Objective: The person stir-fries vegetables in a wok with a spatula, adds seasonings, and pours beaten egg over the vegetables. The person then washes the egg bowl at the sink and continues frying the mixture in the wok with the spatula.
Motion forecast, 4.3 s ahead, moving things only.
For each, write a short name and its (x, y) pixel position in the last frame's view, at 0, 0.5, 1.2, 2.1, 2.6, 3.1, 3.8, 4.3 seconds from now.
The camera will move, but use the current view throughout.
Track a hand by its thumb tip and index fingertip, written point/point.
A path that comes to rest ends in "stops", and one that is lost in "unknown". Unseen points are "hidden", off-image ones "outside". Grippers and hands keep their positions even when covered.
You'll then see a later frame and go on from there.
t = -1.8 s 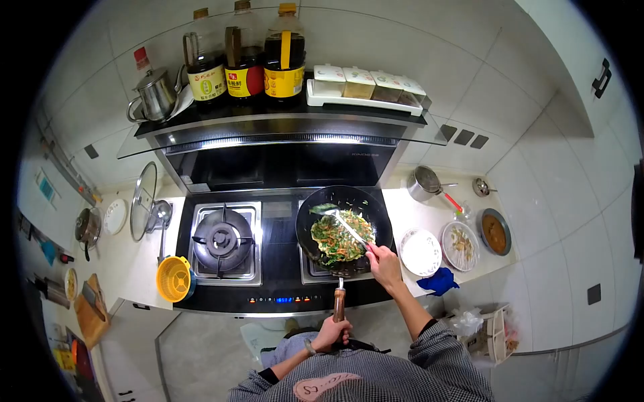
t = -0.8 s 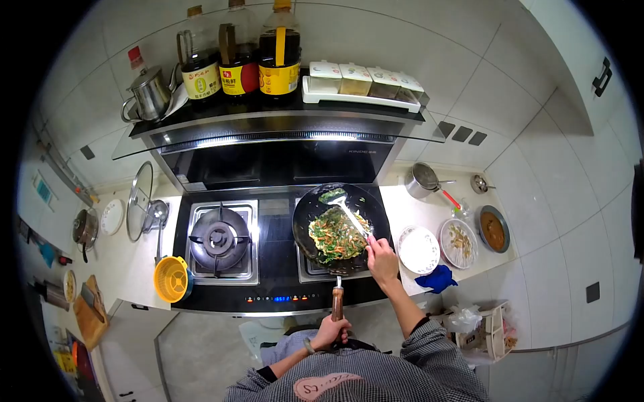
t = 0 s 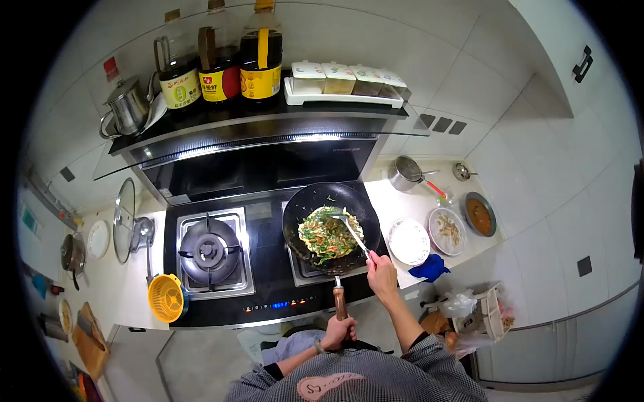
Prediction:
metal spatula: (354, 235) (387, 233) (377, 215) (380, 240) (355, 248) (385, 232) (360, 246) (380, 239)
right hand: (370, 260)/(373, 252) (417, 239)/(416, 234) (406, 211)/(402, 209) (414, 236)/(405, 232) (389, 262)/(385, 254) (411, 224)/(412, 226) (382, 254)/(377, 255) (408, 258)/(405, 251)

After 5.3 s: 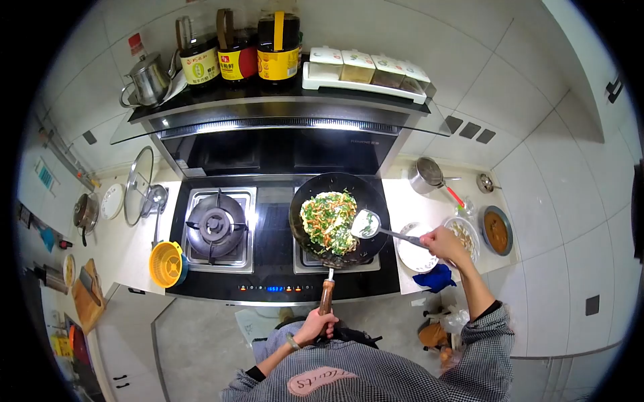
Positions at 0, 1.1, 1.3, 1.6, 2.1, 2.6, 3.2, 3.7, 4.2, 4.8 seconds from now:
metal spatula: (390, 233) (389, 221) (390, 225) (385, 232) (357, 187) (356, 223) (397, 238) (389, 238) (357, 237) (359, 217)
egg and vegetable mixture: (329, 221) (328, 221) (330, 221) (328, 222) (329, 221) (337, 223) (342, 221) (337, 220) stops
right hand: (422, 241)/(424, 245) (421, 245)/(420, 235) (427, 248)/(427, 238) (418, 246)/(417, 243) (388, 195)/(389, 193) (396, 227)/(386, 220) (436, 249)/(429, 238) (418, 251)/(413, 243) (391, 254)/(391, 246) (386, 250)/(384, 237)

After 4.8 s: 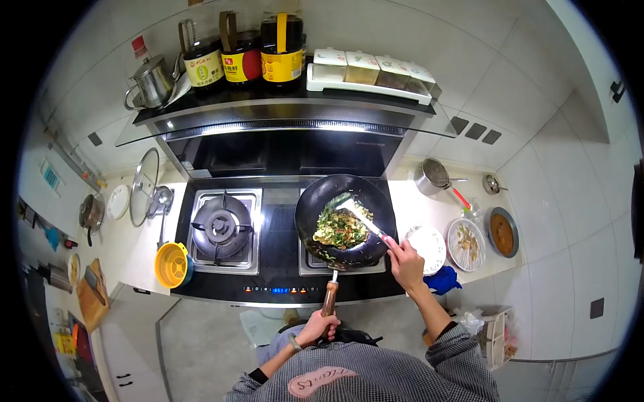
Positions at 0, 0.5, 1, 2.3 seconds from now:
metal spatula: (364, 219) (395, 240) (371, 252) (375, 257)
right hand: (391, 253)/(389, 239) (433, 258)/(429, 245) (400, 260)/(395, 251) (402, 256)/(405, 262)

